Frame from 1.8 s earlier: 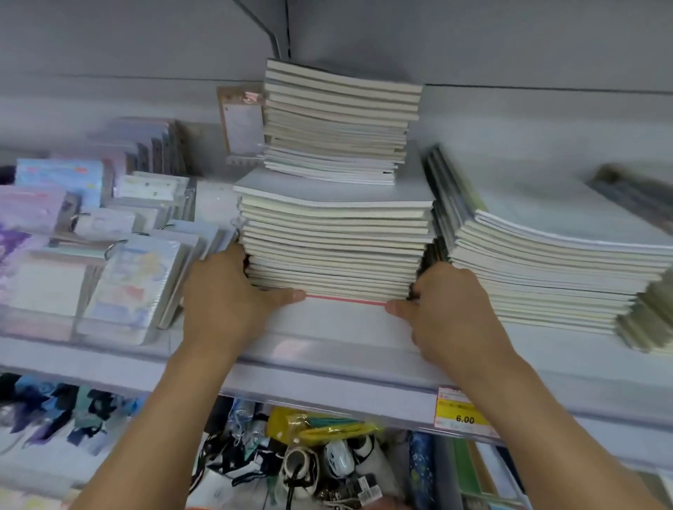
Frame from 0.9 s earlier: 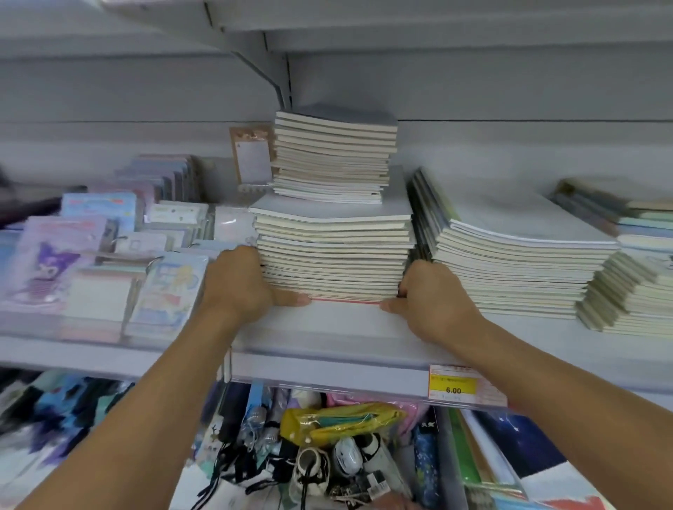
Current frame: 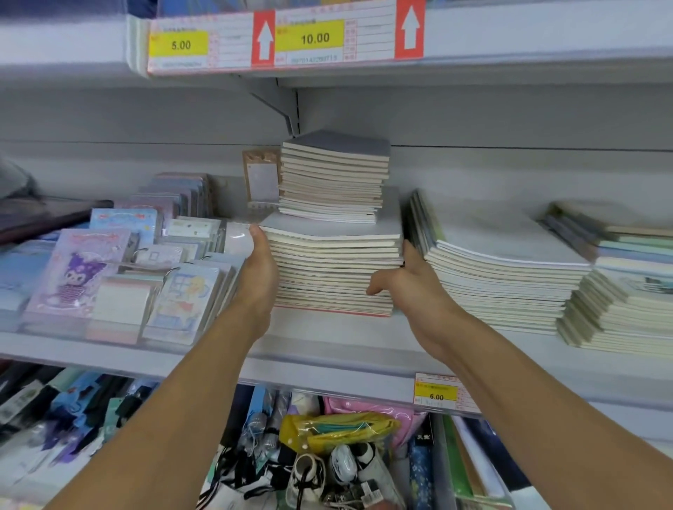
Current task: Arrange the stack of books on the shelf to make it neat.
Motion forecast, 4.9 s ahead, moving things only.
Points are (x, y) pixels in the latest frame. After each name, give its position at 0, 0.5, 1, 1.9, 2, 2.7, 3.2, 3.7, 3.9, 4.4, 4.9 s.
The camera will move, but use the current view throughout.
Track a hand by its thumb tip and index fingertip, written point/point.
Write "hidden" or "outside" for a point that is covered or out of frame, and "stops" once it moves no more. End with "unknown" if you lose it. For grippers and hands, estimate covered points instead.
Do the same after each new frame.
stack of small grey notebooks: (333, 179) (333, 179) (333, 179) (342, 179) (343, 180) (348, 181) (366, 182) (360, 178) (359, 178) (361, 175) (352, 177)
left hand: (256, 223)/(275, 243) (257, 213)/(273, 218) (276, 216)/(283, 206) (315, 222)/(298, 196) (315, 222)/(300, 196) (326, 223)/(316, 195) (339, 222)/(330, 187) (332, 201)/(316, 153) (342, 207)/(318, 160) (337, 194)/(300, 124) (318, 181)/(282, 134)
right hand: (366, 290)/(380, 239) (358, 225)/(394, 220) (357, 226)/(414, 209) (359, 229)/(382, 202) (359, 227)/(382, 203) (373, 226)/(370, 205) (390, 231)/(385, 206) (380, 198)/(379, 189) (375, 207)/(371, 193) (379, 200)/(423, 130) (358, 172)/(369, 121)

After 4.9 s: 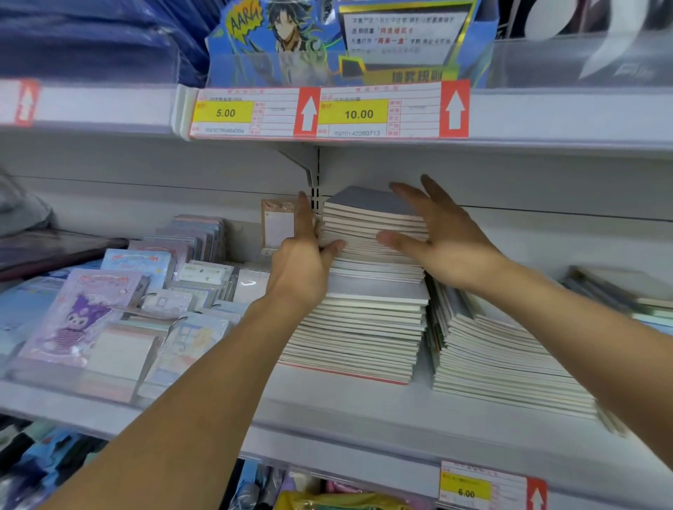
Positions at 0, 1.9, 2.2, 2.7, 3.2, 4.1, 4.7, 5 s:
left hand: (338, 236)/(306, 189) (305, 202)/(311, 209) (312, 195)/(312, 203) (305, 195)/(301, 217) (359, 228)/(333, 217) (349, 241)/(333, 224) (364, 249)/(326, 210) (359, 248)/(336, 227)
right hand: (381, 231)/(392, 181) (463, 170)/(423, 200) (475, 179)/(405, 212) (470, 184)/(396, 210) (428, 225)/(399, 239) (415, 244)/(405, 239) (410, 230)/(400, 231) (405, 254)/(407, 243)

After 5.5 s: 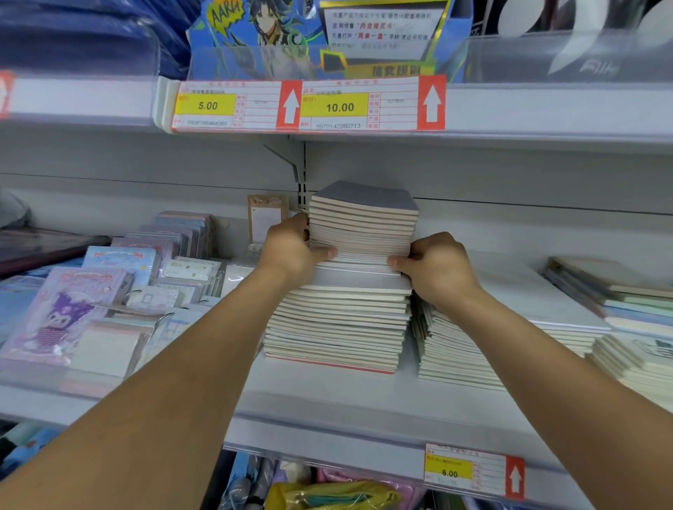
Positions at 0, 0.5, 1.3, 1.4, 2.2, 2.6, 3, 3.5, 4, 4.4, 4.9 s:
left hand: (335, 253)/(321, 227) (333, 266)/(314, 233) (326, 262)/(291, 195) (323, 255)/(291, 182) (320, 253)/(289, 179) (312, 254)/(286, 184) (319, 253)/(302, 212) (328, 256)/(296, 215) (329, 251)/(296, 217) (328, 253)/(308, 229) (329, 251)/(277, 195)
right hand: (389, 256)/(401, 269) (392, 260)/(402, 258) (391, 272)/(410, 249) (391, 271)/(414, 256) (391, 266)/(406, 192) (380, 239)/(420, 211) (383, 227)/(399, 251) (415, 230)/(402, 240) (408, 226)/(418, 244) (422, 237)/(410, 250) (425, 244)/(416, 244)

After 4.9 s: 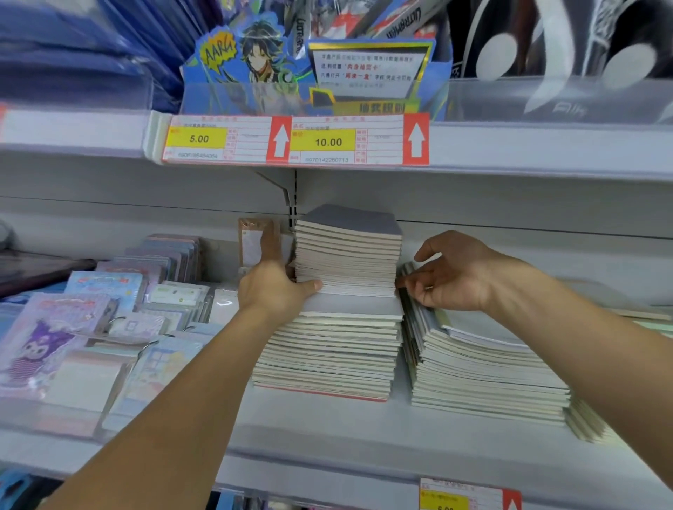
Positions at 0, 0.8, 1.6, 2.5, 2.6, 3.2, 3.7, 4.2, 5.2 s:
left hand: (319, 275)/(267, 219) (319, 283)/(285, 239) (316, 280)/(288, 239) (318, 263)/(302, 254) (315, 264)/(301, 257) (313, 252)/(300, 233) (318, 262)/(299, 221) (338, 275)/(305, 200) (318, 234)/(321, 215)
right hand: (414, 267)/(405, 267) (409, 275)/(409, 268) (396, 287)/(396, 283) (368, 260)/(382, 273) (375, 260)/(383, 279) (361, 249)/(379, 265) (361, 258)/(386, 209) (349, 263)/(385, 213) (379, 198)/(368, 212)

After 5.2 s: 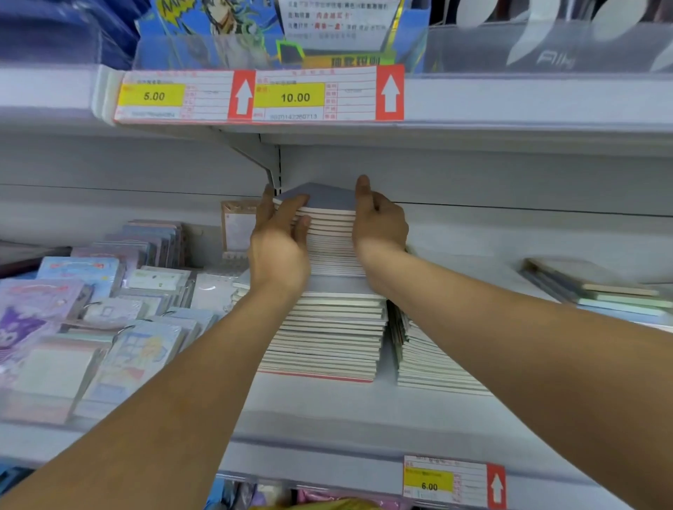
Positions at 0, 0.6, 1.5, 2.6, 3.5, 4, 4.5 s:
left hand: (299, 212)/(303, 193) (344, 236)/(284, 181) (332, 269)/(293, 187) (304, 265)/(273, 185) (312, 237)/(269, 185) (330, 248)/(307, 220) (473, 319)/(425, 290)
right hand: (362, 174)/(352, 191) (396, 168)/(344, 212) (390, 221)/(389, 248) (344, 281)/(353, 255) (331, 223)/(363, 196) (421, 212)/(429, 246) (507, 289)/(517, 287)

